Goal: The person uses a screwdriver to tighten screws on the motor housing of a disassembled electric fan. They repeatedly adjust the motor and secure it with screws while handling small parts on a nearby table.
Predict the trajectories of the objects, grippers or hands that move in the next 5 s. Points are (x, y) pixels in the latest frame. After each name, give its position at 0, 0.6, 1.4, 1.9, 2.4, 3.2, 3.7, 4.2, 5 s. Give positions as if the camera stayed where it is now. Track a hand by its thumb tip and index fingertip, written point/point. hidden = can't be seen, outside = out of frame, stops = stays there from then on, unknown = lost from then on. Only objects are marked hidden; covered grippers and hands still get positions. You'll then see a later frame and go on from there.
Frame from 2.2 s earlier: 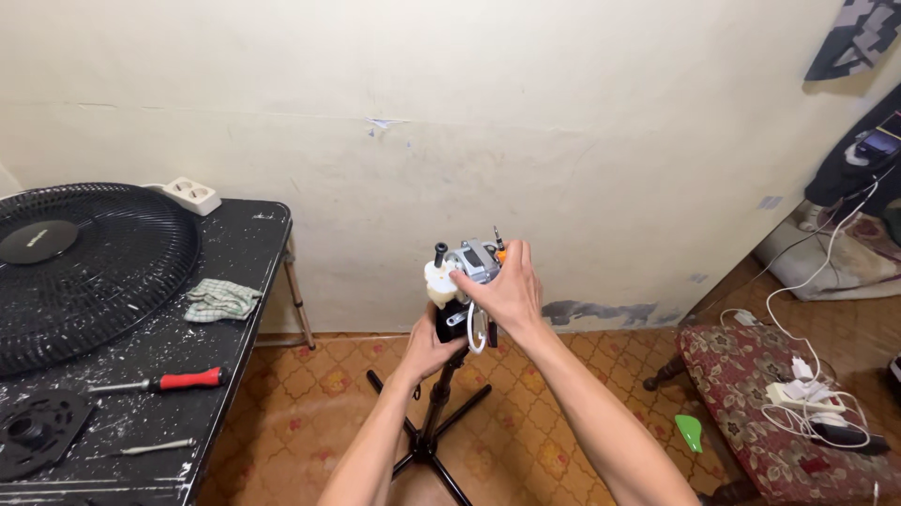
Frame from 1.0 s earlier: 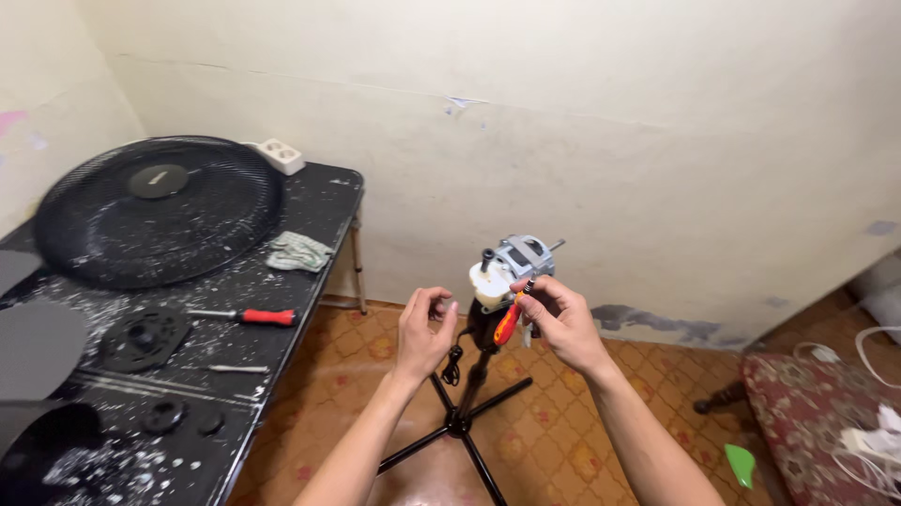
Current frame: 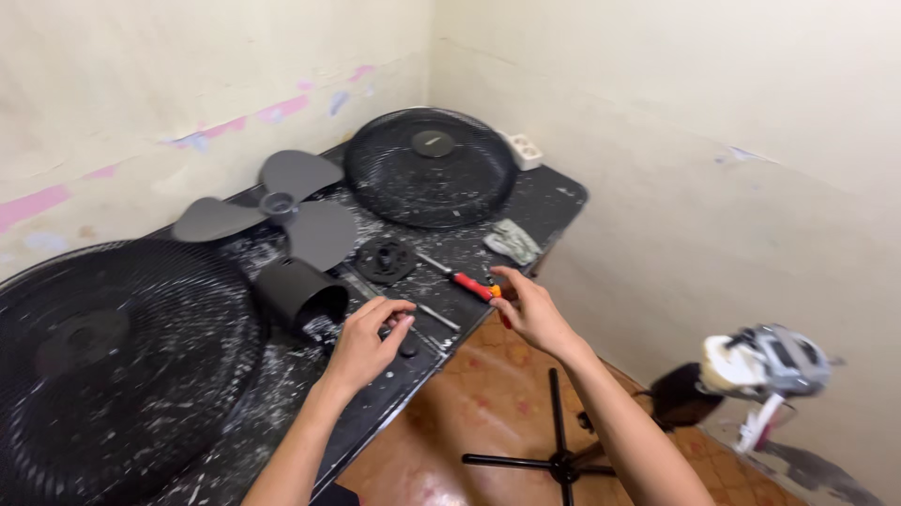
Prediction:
red and orange screwdriver: (493, 291) (444, 290) (455, 305) stops
small metal screw: hidden hidden hidden hidden (455, 338) (609, 383) (746, 423) (763, 420) (762, 442)
left hand: (408, 319)/(410, 307) (337, 391)/(334, 370) (331, 364)/(323, 340) (332, 357)/(330, 352) (452, 344)/(455, 339) (701, 379)/(748, 395) (702, 350)/(795, 357) (701, 344)/(820, 353) (761, 406)/(805, 406)
right hand: (495, 302)/(495, 277) (442, 296)/(446, 288) (456, 296)/(459, 287) (474, 296)/(474, 286) (531, 344)/(527, 329) (773, 434)/(768, 417) (781, 459)/(779, 429) outside/(768, 474) (772, 455)/(776, 440)

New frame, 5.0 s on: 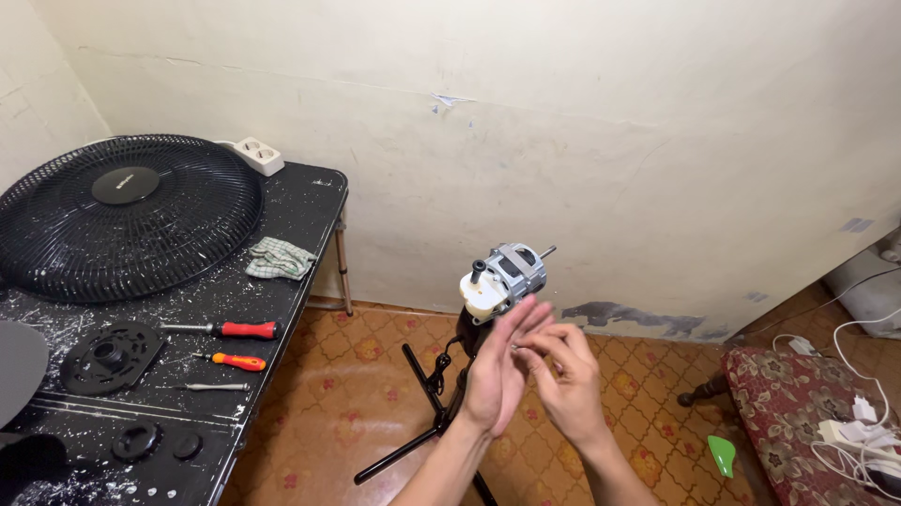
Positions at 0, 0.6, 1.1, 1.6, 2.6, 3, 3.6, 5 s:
silver fan motor with white gearbox on a stand: (504, 278) (504, 278) (504, 278) (509, 275) (493, 263) stops
small metal screw: (515, 347) (487, 345) (487, 337) hidden hidden hidden hidden hidden
left hand: (499, 322)/(532, 302) (479, 349)/(485, 346) (483, 341)/(484, 335) (519, 333)/(513, 322) (459, 308)/(450, 300) (475, 302)/(470, 299) (472, 293)/(471, 292) (472, 301)/(482, 290)
right hand: (525, 354)/(522, 340) (542, 347)/(541, 334) (523, 347)/(542, 334) (513, 363)/(511, 343) (508, 322)/(529, 280) (506, 329)/(527, 278) (500, 334)/(526, 281) (503, 339)/(527, 288)

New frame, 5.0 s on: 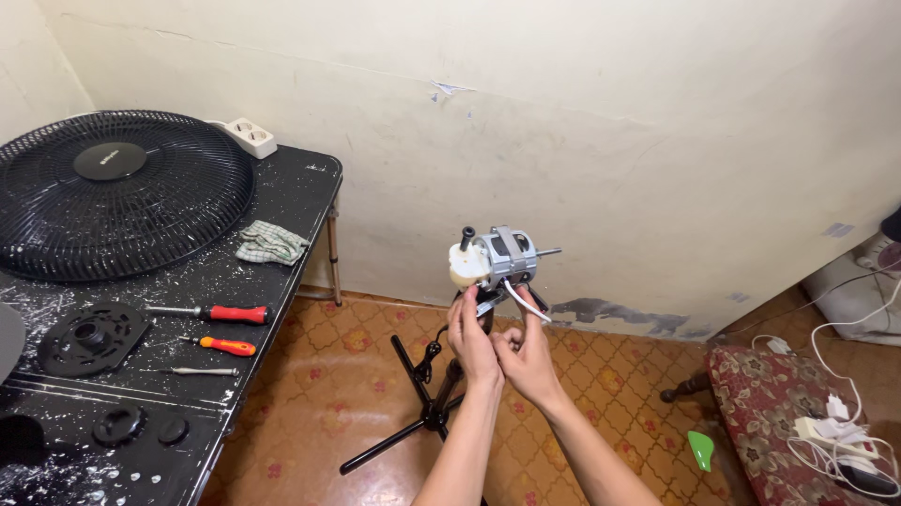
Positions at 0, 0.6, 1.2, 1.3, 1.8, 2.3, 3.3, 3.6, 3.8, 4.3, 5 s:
red and orange screwdriver: (227, 346) (227, 346) (227, 346) (227, 346) (227, 346) (227, 346) (227, 346) (227, 346) (227, 346) (227, 346) (225, 293)
left hand: (468, 298)/(478, 287) (479, 292)/(485, 286) (481, 294)/(484, 296) (480, 296)/(483, 298) (485, 302)/(488, 304) (489, 302)/(488, 309) (475, 310)/(474, 292) (431, 317)/(428, 305) (360, 319)/(354, 308) (185, 367)/(210, 340) (248, 304)/(224, 281)
right hand: (497, 337)/(523, 287) (503, 321)/(512, 291) (503, 317)/(507, 292) (503, 318)/(508, 295) (504, 318)/(513, 299) (493, 310)/(517, 299) (489, 306)/(516, 301) (488, 305)/(514, 300) stops

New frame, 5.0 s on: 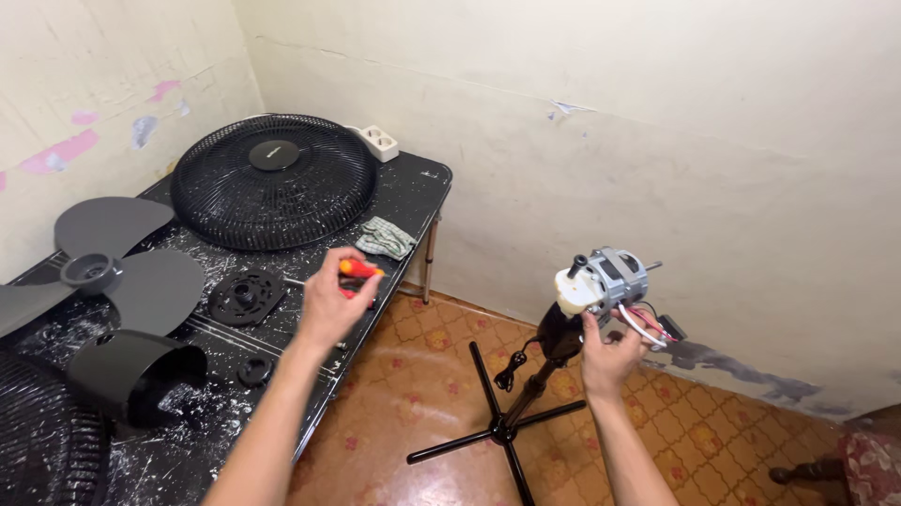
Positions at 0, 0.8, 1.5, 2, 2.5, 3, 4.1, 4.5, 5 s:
red and orange screwdriver: (359, 268) (529, 337) (535, 328) (535, 331) (538, 329) (546, 311) (555, 311) stops
left hand: (377, 280)/(362, 258) (544, 335)/(529, 332) (548, 326)/(535, 324) (547, 327)/(533, 326) (552, 326)/(538, 327) (558, 312)/(549, 299) (567, 313)/(559, 303) (557, 311)/(547, 303) (548, 312)/(551, 301)
right hand: (585, 313)/(615, 310) (587, 311)/(616, 310) (586, 311)/(612, 309) (585, 311)/(613, 310) (586, 312)/(613, 310) (586, 314)/(609, 305) (612, 320)/(613, 245) (608, 314)/(614, 249) (592, 315)/(613, 253)

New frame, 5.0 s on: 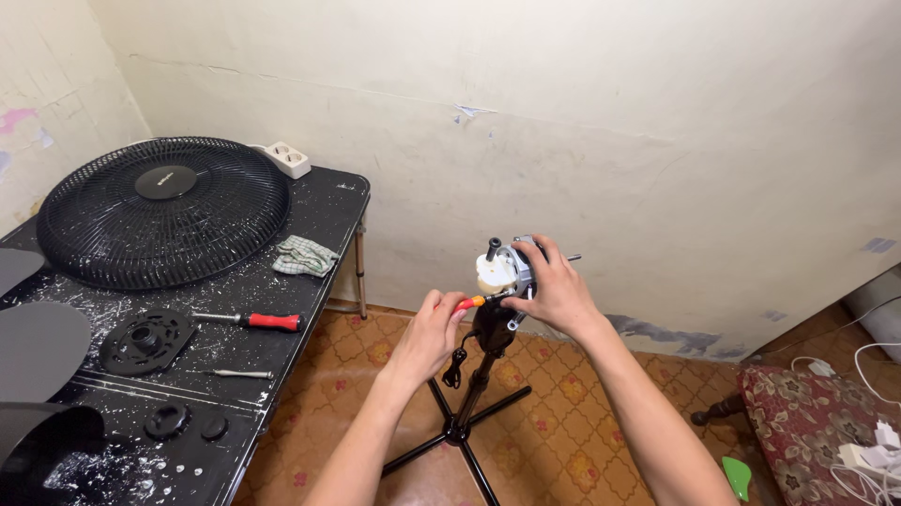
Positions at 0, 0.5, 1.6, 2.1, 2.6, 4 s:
left hand: (462, 311)/(465, 299) (468, 312)/(468, 301) (477, 310)/(471, 298) (482, 312)/(470, 303) (485, 305)/(469, 307) (483, 316)/(470, 311)

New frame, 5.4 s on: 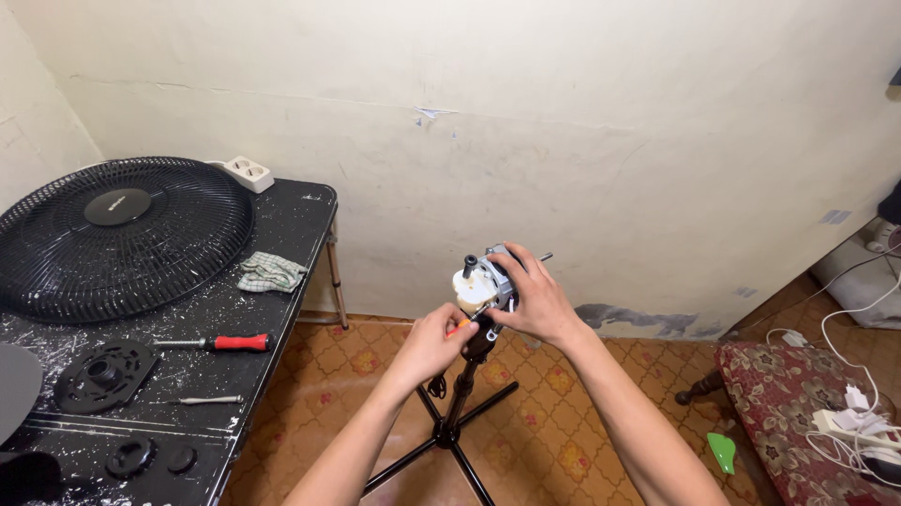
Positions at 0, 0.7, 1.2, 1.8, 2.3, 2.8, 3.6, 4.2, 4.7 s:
red and orange screwdriver: (458, 326) (456, 350) (494, 351) (508, 349) (537, 359) (531, 359) (507, 366) (509, 363) (499, 360)
silver fan motor with white gearbox on a stand: (490, 280) (491, 281) (501, 273) (492, 276) (515, 282) (513, 282) (512, 281) stops
left hand: (471, 322)/(461, 329) (471, 319)/(481, 331) (499, 317)/(501, 324) (479, 320)/(485, 234) (515, 333)/(509, 250) (513, 333)/(519, 255) (505, 333)/(519, 257) (504, 328)/(516, 258) (501, 327)/(494, 243)
right hand: (489, 312)/(492, 257) (492, 319)/(492, 252) (488, 384)/(501, 353) (506, 365)/(519, 355) (532, 362)/(540, 345) (523, 359)/(530, 348) (509, 359)/(499, 364) (514, 355)/(500, 355) (508, 351)/(496, 350)

